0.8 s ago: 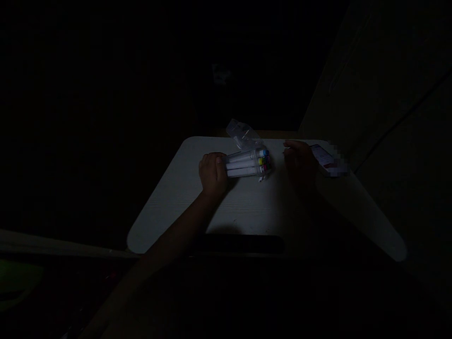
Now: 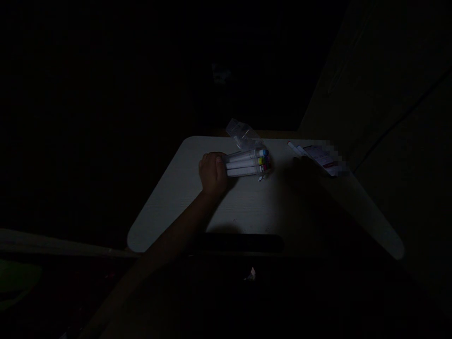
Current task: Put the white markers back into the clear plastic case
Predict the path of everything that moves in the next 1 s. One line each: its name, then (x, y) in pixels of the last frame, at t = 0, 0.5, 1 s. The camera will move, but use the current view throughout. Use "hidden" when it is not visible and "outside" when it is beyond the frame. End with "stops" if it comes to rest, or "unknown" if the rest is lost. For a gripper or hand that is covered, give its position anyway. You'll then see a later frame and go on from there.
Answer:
white marker: (298, 153) (289, 155) (285, 155)

